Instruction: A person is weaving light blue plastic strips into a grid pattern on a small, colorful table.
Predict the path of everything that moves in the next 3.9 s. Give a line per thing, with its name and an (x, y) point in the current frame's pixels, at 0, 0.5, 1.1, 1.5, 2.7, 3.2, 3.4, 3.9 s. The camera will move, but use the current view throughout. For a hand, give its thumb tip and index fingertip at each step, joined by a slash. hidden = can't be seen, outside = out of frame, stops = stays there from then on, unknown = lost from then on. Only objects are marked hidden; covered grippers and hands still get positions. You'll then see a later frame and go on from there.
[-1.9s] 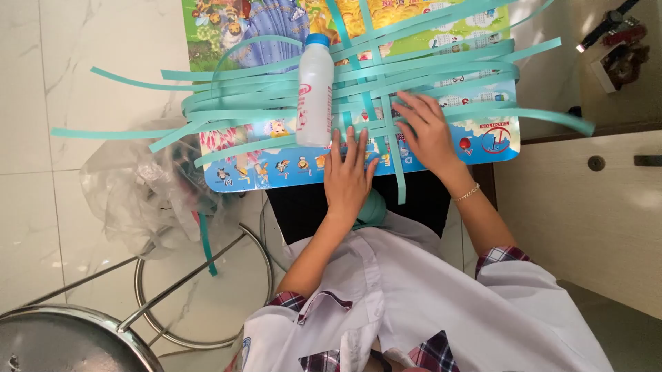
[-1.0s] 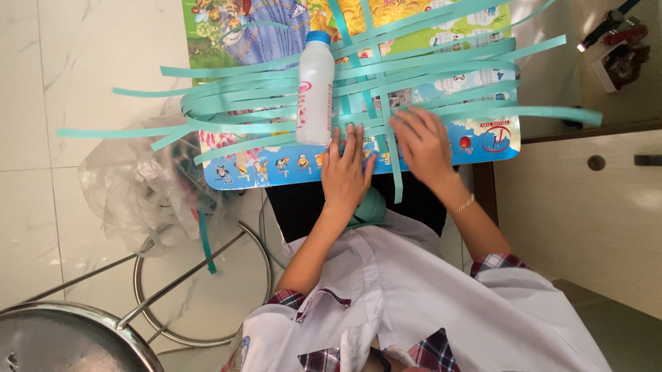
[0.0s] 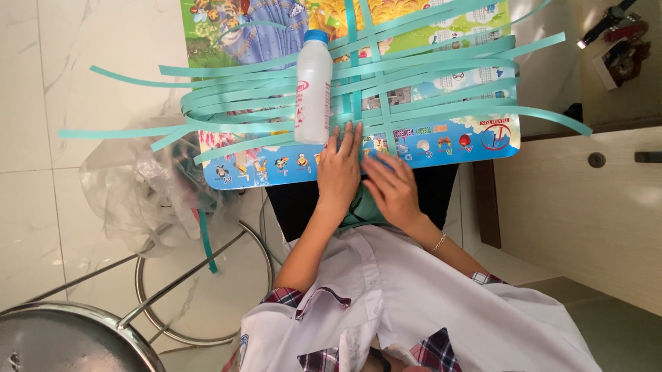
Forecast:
light blue plastic strip: (384, 103) (364, 105) stops
left hand: (348, 154)/(360, 124) (352, 150)/(359, 125) (352, 152)/(357, 134) (348, 153)/(354, 127) (345, 151)/(351, 125) (345, 151)/(350, 124) (345, 150)/(346, 121) (345, 152)/(345, 121)
right hand: (363, 179)/(362, 165) (362, 173)/(365, 157) (378, 144)/(373, 136) (375, 132)/(372, 118) (373, 121)/(365, 108) (375, 119)/(367, 107) (372, 109)/(367, 97) (368, 108)/(367, 95)

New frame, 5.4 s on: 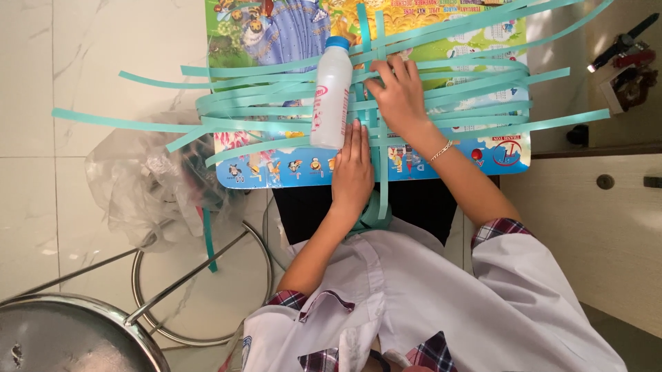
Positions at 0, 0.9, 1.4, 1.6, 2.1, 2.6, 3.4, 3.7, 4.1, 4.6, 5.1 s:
left hand: (361, 158)/(363, 127) (361, 155)/(362, 127) (380, 150)/(365, 122) (381, 148)/(366, 122) (381, 148)/(366, 122) (383, 148)/(365, 122) (379, 146)/(366, 119) (374, 147)/(371, 138) stops
right hand: (375, 77)/(371, 82) (361, 84)/(357, 81) (370, 76)/(358, 63) (367, 81)/(359, 74) (367, 90)/(362, 80) (368, 92)/(365, 89) (372, 76)/(364, 73) (367, 68)/(364, 69) (364, 52)/(359, 56) (368, 62)/(364, 63) (359, 56)/(356, 49)

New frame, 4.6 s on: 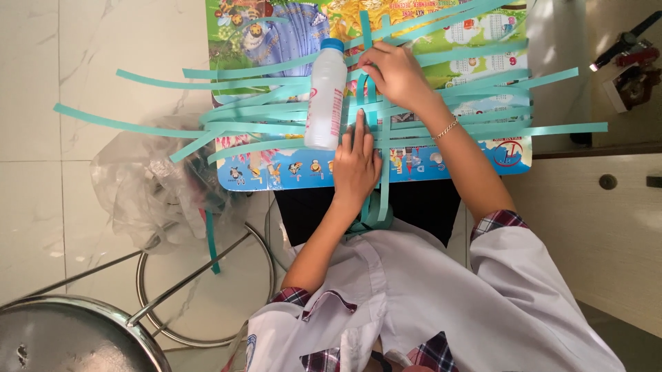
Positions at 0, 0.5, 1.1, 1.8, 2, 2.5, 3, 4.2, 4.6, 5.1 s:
left hand: (373, 149)/(369, 139) (374, 148)/(368, 140) (373, 149)/(369, 134) (372, 148)/(369, 117) (371, 147)/(366, 114) (378, 138)/(367, 111) (383, 123)/(367, 94) (396, 126)/(367, 94) (391, 121)/(367, 90) (391, 122)/(366, 91)
right hand: (366, 63)/(362, 65) (358, 58)/(354, 51) (369, 85)/(364, 85) (369, 83)/(366, 85) (368, 81)/(365, 83) (368, 78)/(365, 74) (381, 73)/(372, 66) (359, 59)/(361, 57) (369, 59)/(357, 49) (365, 53)/(365, 52)

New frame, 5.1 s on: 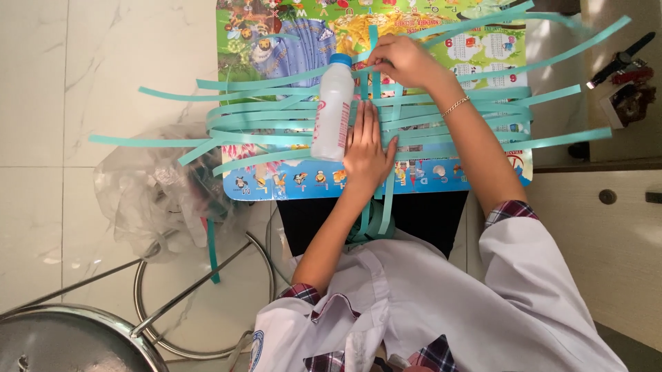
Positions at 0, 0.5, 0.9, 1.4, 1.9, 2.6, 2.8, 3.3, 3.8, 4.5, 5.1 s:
light blue plastic strip: (378, 63) (377, 53) (378, 56) (378, 77) (377, 74) (379, 78) (378, 81) (382, 85) (382, 79) (382, 86) (382, 85)
right hand: (372, 67)/(371, 66) (370, 50)/(368, 54) (372, 53)/(369, 58) (372, 71)/(370, 73) (365, 69)/(365, 67) (358, 71)/(358, 76) (356, 76)/(355, 79) (360, 82)/(357, 80) (364, 75)/(365, 75) (369, 77)/(366, 72) (372, 81)/(365, 70)

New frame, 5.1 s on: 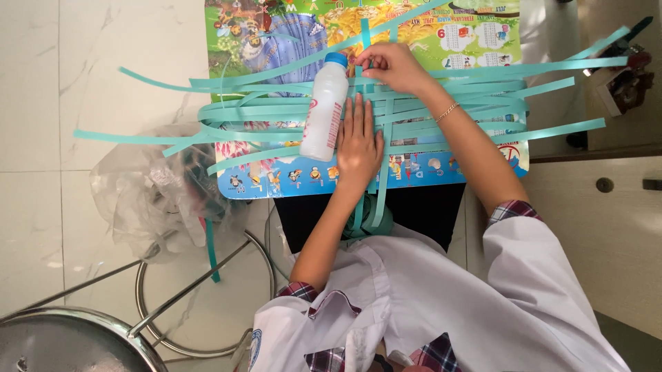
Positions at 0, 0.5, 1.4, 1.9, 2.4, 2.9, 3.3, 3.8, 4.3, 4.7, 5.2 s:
light blue plastic strip: (372, 32) (372, 32) (372, 32) (371, 30) (370, 25) (373, 17) (374, 36) (365, 58) (359, 73) stops
left hand: (378, 129)/(368, 99) (379, 129)/(369, 100) (371, 122)/(362, 96) (373, 111)/(359, 84) stops
right hand: (363, 75)/(356, 65) (396, 70)/(390, 55) (371, 92)/(365, 80) (379, 48)/(374, 35) (373, 26)/(376, 22) (380, 12)/(381, 12) (381, 27)/(380, 28) (375, 52)/(380, 55) (374, 71)/(378, 70) (374, 69)/(380, 69) (392, 83)/(383, 64)

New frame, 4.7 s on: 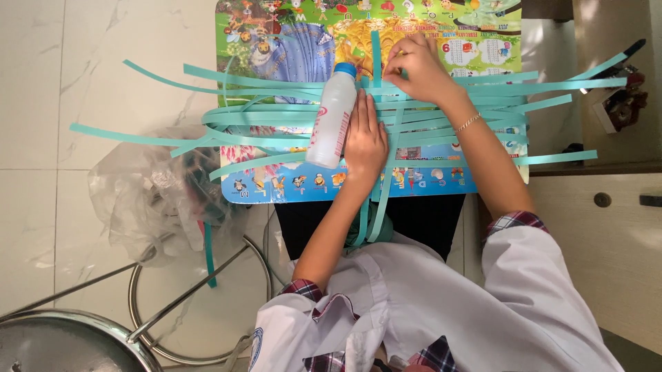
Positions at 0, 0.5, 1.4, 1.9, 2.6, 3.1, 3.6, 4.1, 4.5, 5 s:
white plastic bottle with blue cap: (333, 117) (333, 117) (333, 117) (333, 117) (333, 117) (333, 117) (333, 117) (333, 117) (354, 116) (330, 118)
left hand: (380, 121)/(370, 95) (380, 121)/(372, 95) (368, 176)/(382, 152) (376, 172)/(380, 147) (378, 172)/(381, 151) (396, 148)/(383, 120) (370, 156)/(387, 134) (383, 265)/(381, 276) (373, 146)/(363, 117) (345, 141)/(318, 125)
right hand: (383, 79)/(389, 80) (401, 95)/(392, 76) (402, 157)/(402, 129) (393, 168)/(399, 136) (388, 100)/(372, 102) (376, 99)/(368, 102) (373, 104)/(362, 102) (465, 220)/(484, 215) (432, 212)/(435, 206) (382, 189)/(374, 130)

